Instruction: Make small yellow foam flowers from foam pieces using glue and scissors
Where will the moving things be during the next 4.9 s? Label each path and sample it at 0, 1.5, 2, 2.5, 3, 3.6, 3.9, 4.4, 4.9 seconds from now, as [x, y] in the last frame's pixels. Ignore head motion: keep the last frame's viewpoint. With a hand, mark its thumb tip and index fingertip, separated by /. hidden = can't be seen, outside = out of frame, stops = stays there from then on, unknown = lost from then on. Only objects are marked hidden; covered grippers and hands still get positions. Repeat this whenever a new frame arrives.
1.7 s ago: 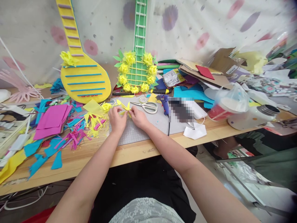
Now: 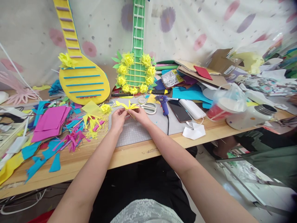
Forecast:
yellow foam petal cutout: [129, 107] [120, 107] stops
left hand: [128, 110]/[126, 110] [119, 106]/[118, 109] [119, 106]/[119, 110] [123, 110]/[121, 110] [121, 110]/[120, 109] [120, 108]/[119, 110] stops
right hand: [127, 110]/[129, 110] [127, 115]/[131, 118] [127, 116]/[131, 120] stops

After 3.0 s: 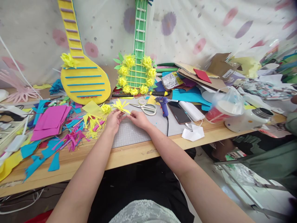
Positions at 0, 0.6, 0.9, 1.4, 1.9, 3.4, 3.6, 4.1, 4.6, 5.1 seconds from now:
yellow foam petal cutout: [121, 107] [119, 108] [121, 108] [120, 108] [122, 108] [121, 107] [119, 107] [121, 108] [128, 108] [129, 108]
thin wooden stick: [127, 113] [124, 115] [126, 113] [125, 114] [126, 114] [126, 114] [125, 114] [129, 106] [134, 102] [135, 102]
left hand: [121, 111]/[120, 110] [120, 108]/[120, 110] [120, 107]/[120, 110] [119, 107]/[119, 111] [121, 108]/[120, 110] [122, 108]/[120, 110] [119, 108]/[117, 109] [120, 109]/[118, 110] [125, 108]/[123, 109] [133, 116]/[125, 112]
right hand: [127, 116]/[131, 120] [124, 118]/[129, 120] [126, 116]/[129, 117] [125, 117]/[128, 118] [125, 118]/[130, 119] [125, 117]/[129, 119] [126, 118]/[129, 120] [132, 113]/[135, 114] [134, 108]/[136, 110] [135, 108]/[137, 110]

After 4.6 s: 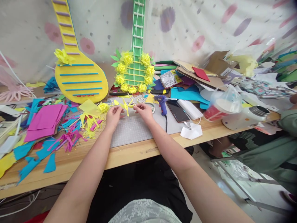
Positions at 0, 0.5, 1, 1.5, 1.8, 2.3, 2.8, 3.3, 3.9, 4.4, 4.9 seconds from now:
thin wooden stick: [132, 101] [134, 101] [134, 105] [137, 100] [132, 118] [121, 111] [123, 110] [125, 110] [132, 108] stops
left hand: [123, 107]/[122, 108] [132, 115]/[123, 110] [123, 113]/[118, 110] [126, 113]/[120, 109] [126, 113]/[121, 109] [122, 111]/[117, 108] [124, 111]/[117, 109] [125, 112]/[119, 109] stops
right hand: [133, 106]/[135, 108] [134, 106]/[136, 109] [132, 108]/[135, 110] [137, 103]/[137, 103] [137, 110]/[136, 111] [130, 113]/[126, 113] [126, 112]/[128, 109] [128, 112]/[129, 109] [132, 110]/[131, 110] [130, 112]/[129, 111] [130, 112]/[129, 112]

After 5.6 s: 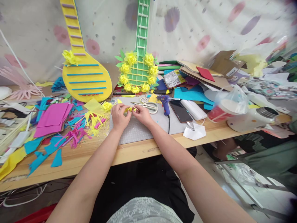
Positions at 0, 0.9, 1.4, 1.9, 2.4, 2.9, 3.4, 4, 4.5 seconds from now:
thin wooden stick: [135, 109] [136, 109] [136, 111] [137, 109] [135, 111] [135, 110] [134, 107] [127, 117] [125, 110]
left hand: [128, 111]/[129, 108] [129, 114]/[131, 111] [130, 114]/[132, 114] [128, 114]/[131, 110] [130, 114]/[130, 113] [128, 116]/[130, 115] [128, 109]/[129, 112] [128, 111]/[129, 112] [125, 109]/[125, 108]
right hand: [133, 111]/[132, 111] [135, 113]/[134, 113] [135, 115]/[136, 116] [135, 112]/[137, 114] [135, 112]/[136, 114] [135, 113]/[136, 114] [136, 109]/[134, 108] [132, 114]/[127, 113] [130, 111]/[131, 111]

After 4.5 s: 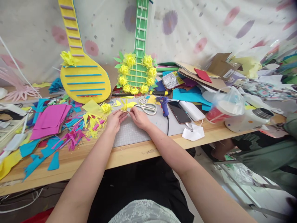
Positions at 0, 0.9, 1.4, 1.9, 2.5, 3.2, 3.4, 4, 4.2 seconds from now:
thin wooden stick: [124, 111] [127, 112] [128, 114] [128, 115] [130, 118] [132, 117] [131, 116] [130, 115] [128, 115]

